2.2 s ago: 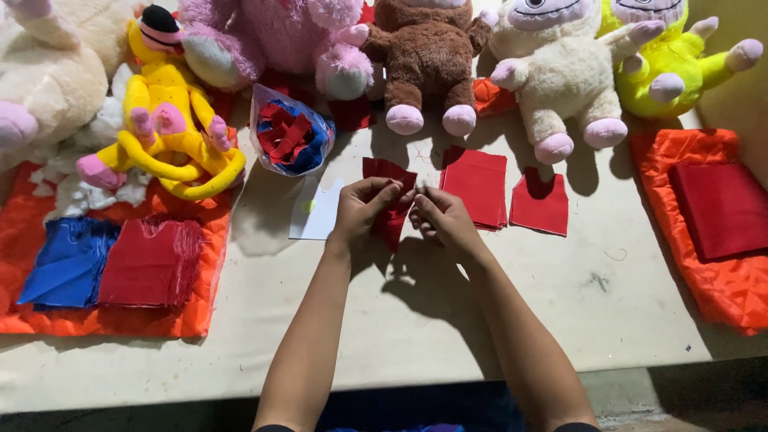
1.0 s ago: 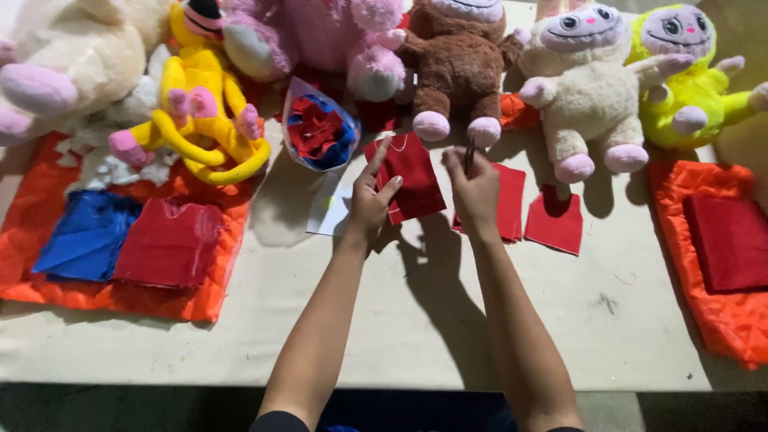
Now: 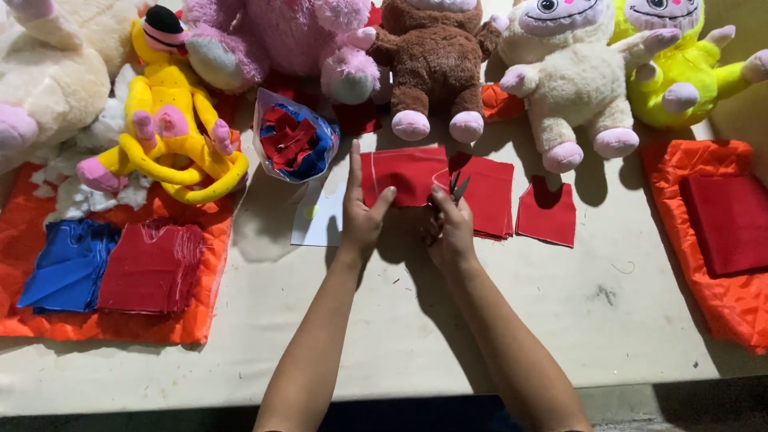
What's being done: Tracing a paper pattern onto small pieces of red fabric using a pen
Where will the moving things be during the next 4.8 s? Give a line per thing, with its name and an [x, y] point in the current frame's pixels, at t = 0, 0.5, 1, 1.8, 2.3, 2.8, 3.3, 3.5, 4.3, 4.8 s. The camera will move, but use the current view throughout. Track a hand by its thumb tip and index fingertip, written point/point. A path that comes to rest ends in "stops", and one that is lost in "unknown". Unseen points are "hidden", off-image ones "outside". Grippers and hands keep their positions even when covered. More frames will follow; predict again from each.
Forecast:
red fabric piece with traced outline: [406, 175] [433, 173] [382, 173] [391, 176] stops
black thread snips: [456, 192] [466, 198] [417, 200] [417, 210] [414, 211] [413, 211] [410, 204] [411, 204] [413, 209] [414, 201]
left hand: [391, 183]/[354, 140] [397, 186]/[392, 148] [386, 186]/[369, 152] [402, 200]/[381, 154] [401, 201]/[378, 153] [404, 203]/[379, 152] [405, 201]/[377, 149] [406, 202]/[377, 150] [397, 192]/[381, 155] [405, 193]/[381, 158]
right hand: [436, 185]/[439, 202] [445, 184]/[452, 197] [420, 193]/[403, 198] [416, 196]/[407, 204] [414, 198]/[408, 210] [413, 200]/[411, 212] [414, 198]/[410, 209] [415, 197]/[411, 209] [415, 196]/[410, 205] [417, 193]/[410, 201]

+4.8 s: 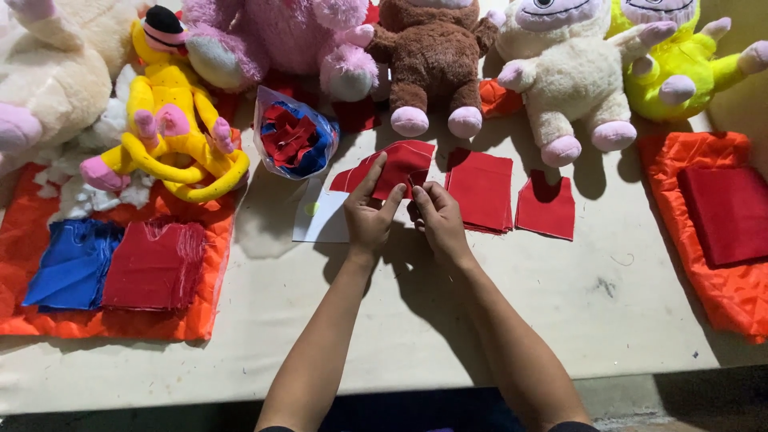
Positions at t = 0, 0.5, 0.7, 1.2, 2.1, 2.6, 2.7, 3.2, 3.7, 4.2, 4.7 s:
red fabric piece with traced outline: [392, 170] [391, 171] [393, 173] [399, 177] [414, 176] [411, 232] [409, 221] [397, 210] [400, 216] stops
black thread snips: [414, 196] [416, 197] [419, 201] [424, 200] [465, 179] [445, 188] [459, 184] hidden hidden hidden hidden
left hand: [404, 187]/[381, 153] [407, 190]/[376, 159] [411, 192]/[379, 162] [420, 199]/[387, 170] [423, 201]/[404, 169] [424, 212]/[419, 187] [415, 203]/[408, 189] [399, 180]/[398, 182] [409, 184]/[404, 185] stops
right hand: [417, 187]/[410, 196] [421, 186]/[414, 195] [424, 184]/[416, 192] [428, 184]/[421, 191] [445, 175]/[448, 173] [419, 202]/[425, 191] [434, 185]/[440, 178] [424, 195]/[413, 183] [423, 188]/[420, 191] stops

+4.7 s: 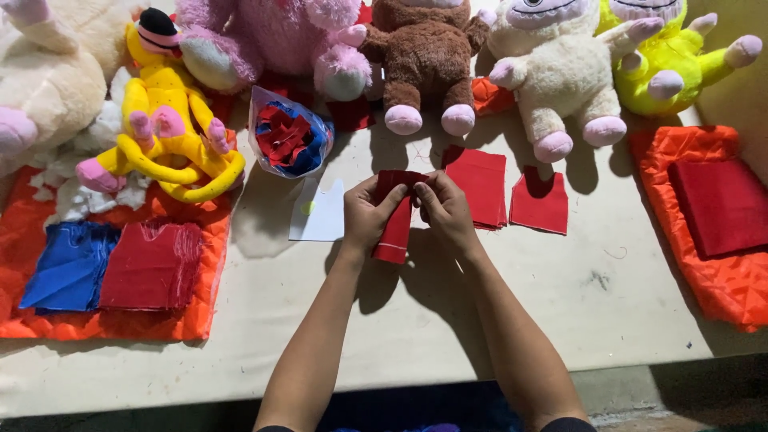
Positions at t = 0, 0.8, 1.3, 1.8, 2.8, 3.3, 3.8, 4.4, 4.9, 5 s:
red fabric piece with traced outline: [395, 216] [395, 216] [391, 216] [394, 216] [387, 240] [388, 238] [392, 233] [395, 225] [384, 249] [386, 246]
black thread snips: hidden hidden hidden hidden [405, 197] [411, 196] [422, 192] [442, 193] [357, 171] [328, 149]
small red fabric scrap: hidden hidden hidden hidden hidden hidden hidden [416, 183] [337, 176] [310, 153]
left hand: [406, 183]/[404, 183] [408, 187]/[404, 182] [402, 184]/[400, 180] [392, 180]/[399, 171] [398, 209]/[404, 198] [394, 200]/[401, 193] [394, 197]/[401, 190] [395, 193]/[400, 172] [391, 179]/[393, 166] [378, 189]/[382, 183]
right hand: [421, 183]/[415, 186] [423, 180]/[417, 186] [424, 177]/[423, 190] [410, 194]/[403, 195] [394, 209]/[399, 217] [400, 209]/[400, 211] [404, 203]/[403, 191] [423, 185]/[424, 182] [341, 177]/[343, 170] [312, 154]/[317, 144]

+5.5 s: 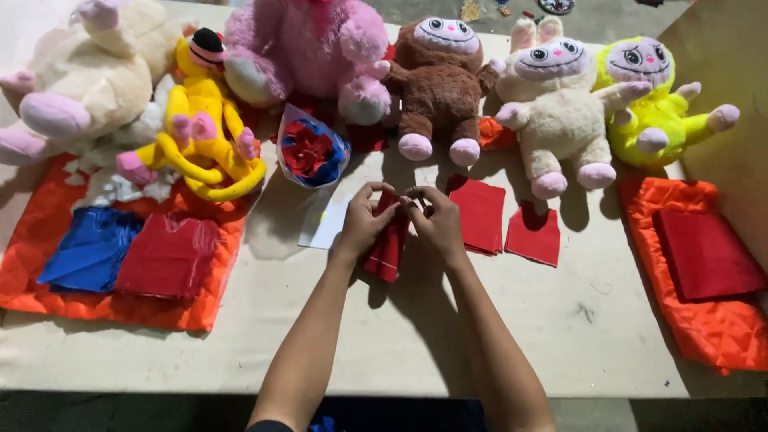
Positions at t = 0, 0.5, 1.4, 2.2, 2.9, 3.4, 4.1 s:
red fabric piece with traced outline: [386, 238] [400, 231] [397, 222] [402, 186] [399, 185] [384, 178] [397, 186]
black thread snips: [421, 203] [441, 205] [454, 201] [450, 218] [440, 211] [409, 214] [418, 216]
left hand: [404, 207]/[396, 189] [403, 210]/[394, 177] [396, 195]/[395, 196] [388, 201]/[354, 160] [407, 199]/[413, 187] [390, 193]/[377, 173] [408, 203]/[401, 181]
right hand: [403, 202]/[406, 195] [418, 208]/[421, 204] [443, 200]/[433, 197] [430, 202]/[436, 208] [414, 208]/[422, 207] [417, 206]/[401, 207] [425, 204]/[410, 219]

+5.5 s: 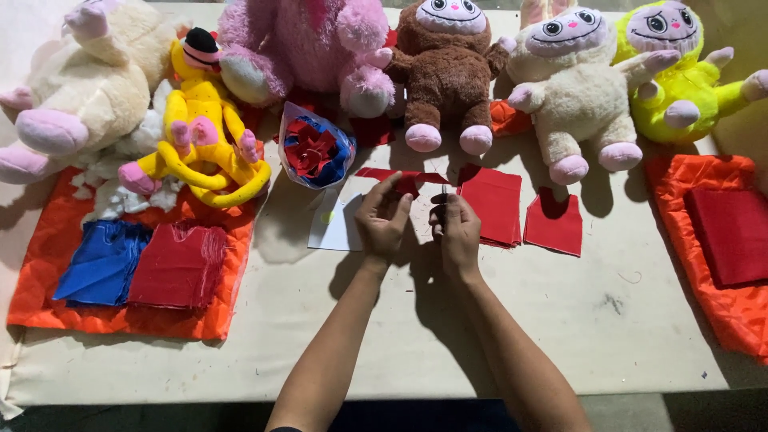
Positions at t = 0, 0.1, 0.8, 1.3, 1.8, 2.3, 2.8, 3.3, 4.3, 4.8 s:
red fabric piece with traced outline: [404, 180] [401, 177] [422, 197] [411, 189] [391, 184] [451, 187] [411, 193] [419, 196] [417, 196] [403, 191]
black thread snips: [443, 206] [453, 208] [474, 198] [471, 196] [451, 203] [489, 199] [461, 200] [465, 198] [456, 199] [437, 201]
left hand: [410, 196]/[400, 173] [408, 194]/[397, 171] [401, 215]/[420, 192] [413, 195]/[406, 176] [393, 186]/[391, 172] [416, 197]/[417, 191] [406, 189]/[411, 194] [428, 206]/[425, 186] [415, 203]/[420, 178] [407, 199]/[400, 173]
right hand: [455, 195]/[435, 202] [474, 190]/[440, 194] [445, 199]/[450, 188] [449, 196]/[444, 187] [440, 193]/[429, 190] [457, 193]/[468, 198] [425, 201]/[433, 195] [435, 197]/[441, 193] [424, 200]/[430, 198] [427, 214]/[424, 194]

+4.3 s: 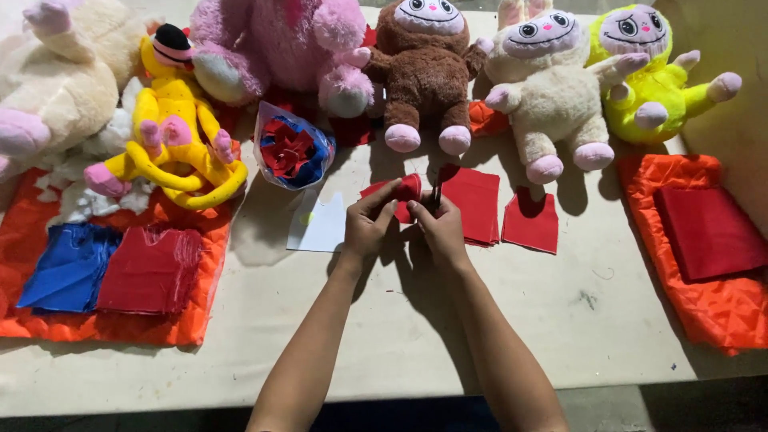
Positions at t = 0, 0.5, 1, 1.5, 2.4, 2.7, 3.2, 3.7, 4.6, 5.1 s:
red fabric piece with traced outline: [396, 196] [383, 191] [381, 175] [384, 173] [381, 171] [383, 168] [386, 166] [389, 168] [397, 176] [392, 176]
black thread snips: [434, 198] [417, 200] [405, 201] [411, 199] [409, 200] [411, 202] [414, 205] stops
left hand: [394, 202]/[398, 178] [386, 198]/[379, 173] [391, 187]/[367, 158] [401, 189]/[368, 156] [400, 191]/[361, 149] [402, 192]/[363, 147] [404, 194]/[364, 146] [408, 197]/[367, 146] [417, 204]/[378, 154] [403, 191]/[377, 158]
right hand: [403, 200]/[410, 197] [407, 213]/[404, 193] [410, 198]/[393, 210] [418, 194]/[403, 200] [414, 195]/[401, 203] [416, 195]/[404, 202] [418, 195]/[406, 202] [418, 194]/[407, 204] [428, 190]/[416, 202] [422, 191]/[412, 208]

